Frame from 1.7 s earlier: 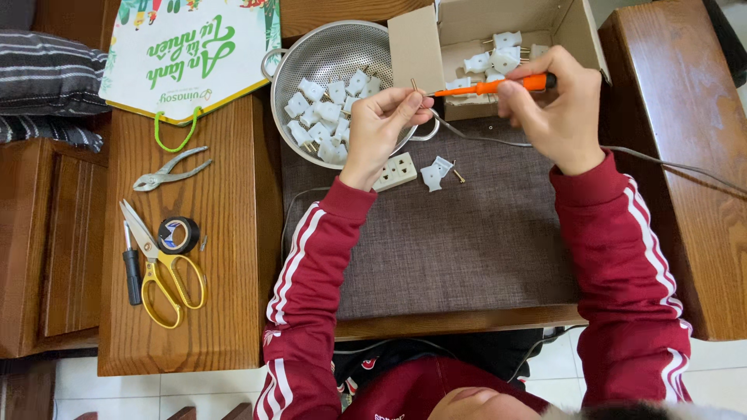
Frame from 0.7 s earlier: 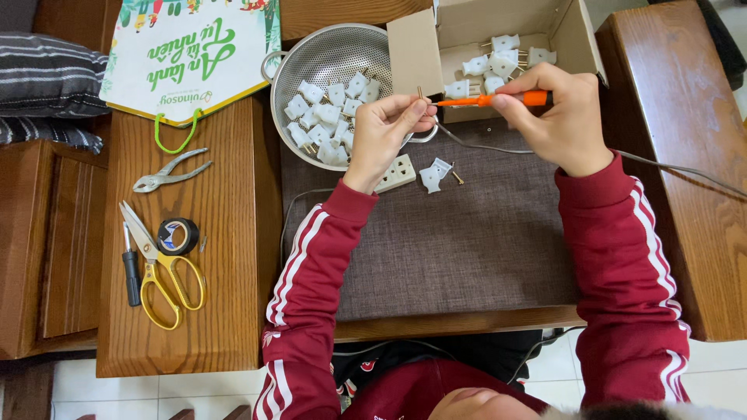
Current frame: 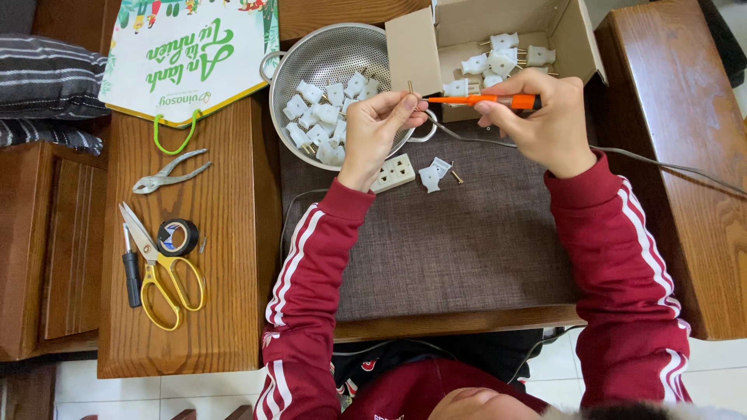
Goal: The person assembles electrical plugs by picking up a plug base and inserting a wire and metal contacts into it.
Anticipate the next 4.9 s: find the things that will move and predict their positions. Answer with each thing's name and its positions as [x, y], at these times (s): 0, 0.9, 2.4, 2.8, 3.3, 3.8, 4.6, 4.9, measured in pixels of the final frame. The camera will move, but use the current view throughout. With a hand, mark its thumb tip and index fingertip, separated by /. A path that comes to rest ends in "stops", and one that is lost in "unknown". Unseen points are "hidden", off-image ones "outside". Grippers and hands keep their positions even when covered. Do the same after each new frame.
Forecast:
orange screwdriver: [481, 100] [483, 99] [452, 146] [394, 229] stops
grey electrical cable: [616, 150] [617, 150] [602, 150] stops
left hand: [416, 100]/[421, 96] [417, 100]/[422, 96] [410, 91]/[413, 80] [424, 102]/[418, 80] [422, 100]/[421, 84] [436, 111]/[427, 88] stops
right hand: [476, 99]/[489, 99] [481, 95]/[490, 98] [455, 145]/[450, 146] [393, 238]/[395, 226] [450, 112]/[448, 102] [435, 126]/[436, 127] [436, 123]/[442, 128] [443, 118]/[440, 122]

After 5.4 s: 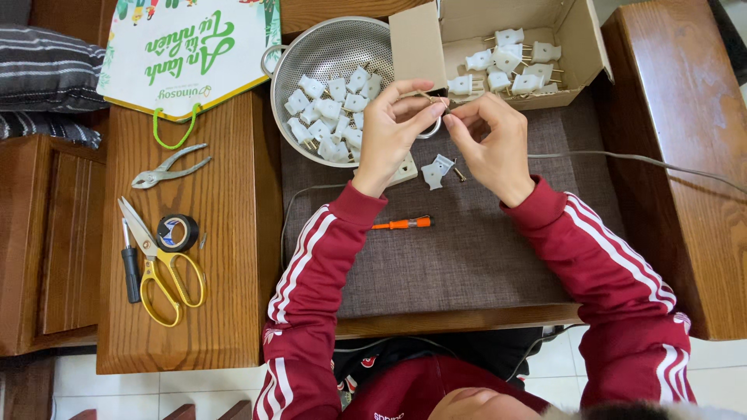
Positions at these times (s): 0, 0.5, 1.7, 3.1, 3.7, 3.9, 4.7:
brass plug pin: [430, 96] [428, 92] [442, 100] [436, 97] [451, 76] stops
left hand: [442, 107]/[433, 87] [432, 92]/[436, 86] [437, 97]/[437, 85] [434, 96]/[431, 91] [446, 136]/[447, 147] [455, 174]/[457, 176] [466, 178]/[469, 177]
right hand: [449, 116]/[454, 125] [448, 115]/[451, 115] [449, 115]/[451, 112] [450, 113]/[451, 109] [463, 101]/[464, 105] stops

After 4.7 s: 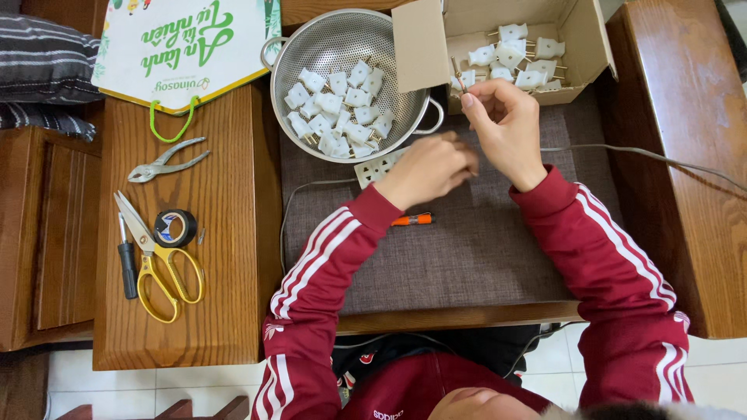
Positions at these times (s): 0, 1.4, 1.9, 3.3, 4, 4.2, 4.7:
brass plug pin: [455, 70] [453, 72] [451, 72] [484, 74] [475, 78] [470, 83] [474, 79]
brass plug pin: [466, 173] [466, 173] [472, 186] [456, 104] [455, 105] [453, 106] [446, 106]
left hand: [468, 176]/[470, 174] [461, 173]/[474, 169] [464, 188]/[470, 177] [452, 109]/[434, 94] [452, 103]/[448, 95] [450, 104]/[447, 96] [438, 93]/[436, 85]
right hand: [466, 95]/[466, 102] [464, 99]/[462, 98] [463, 100]/[461, 100] [456, 107]/[462, 113] [459, 107]/[456, 110] [456, 109]/[456, 113] [463, 98]/[458, 101]

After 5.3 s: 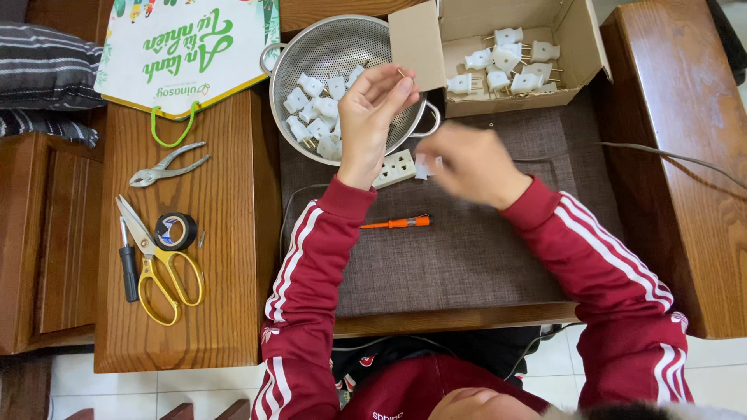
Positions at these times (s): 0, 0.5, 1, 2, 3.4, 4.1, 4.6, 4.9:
orange screwdriver: [397, 223] [410, 218] [478, 89] [476, 94] [464, 99] stops
brass plug pin: [402, 73] [394, 70] [386, 67] [409, 82] [402, 77] stops
left hand: [410, 85]/[401, 70] [377, 73]/[368, 52] [390, 78]/[391, 59] [410, 87]/[409, 71] [403, 83]/[401, 69] stops
right hand: [424, 158]/[422, 154] [422, 217]/[420, 214] [489, 85]/[477, 81] [477, 94]/[476, 84] [477, 103]/[498, 72] [501, 93]/[493, 85] [478, 104]/[494, 89] [486, 98]/[500, 87]

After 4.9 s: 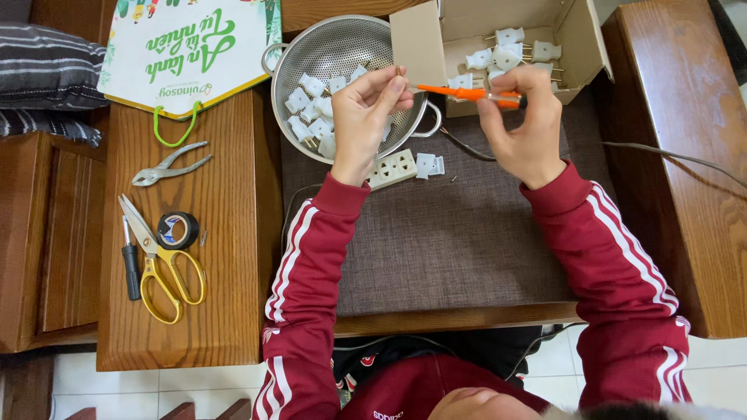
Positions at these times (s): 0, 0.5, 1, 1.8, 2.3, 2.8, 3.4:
orange screwdriver: [468, 93] [469, 94] [471, 94] [468, 110] [407, 211] [423, 217] [423, 217]
brass plug pin: [403, 75] [398, 70] [398, 71] [390, 70] [402, 74] [436, 98] [434, 105]
left hand: [405, 81]/[403, 68] [401, 81]/[393, 49] [401, 80]/[401, 58] [398, 80]/[393, 58] [409, 85]/[406, 65] [441, 104]/[441, 84] [447, 109]/[445, 95]
right hand: [487, 97]/[501, 86] [496, 92]/[493, 93] [498, 91]/[495, 93] [500, 91]/[495, 102] [404, 207]/[410, 190] [442, 119]/[445, 105] [452, 110]/[452, 105]

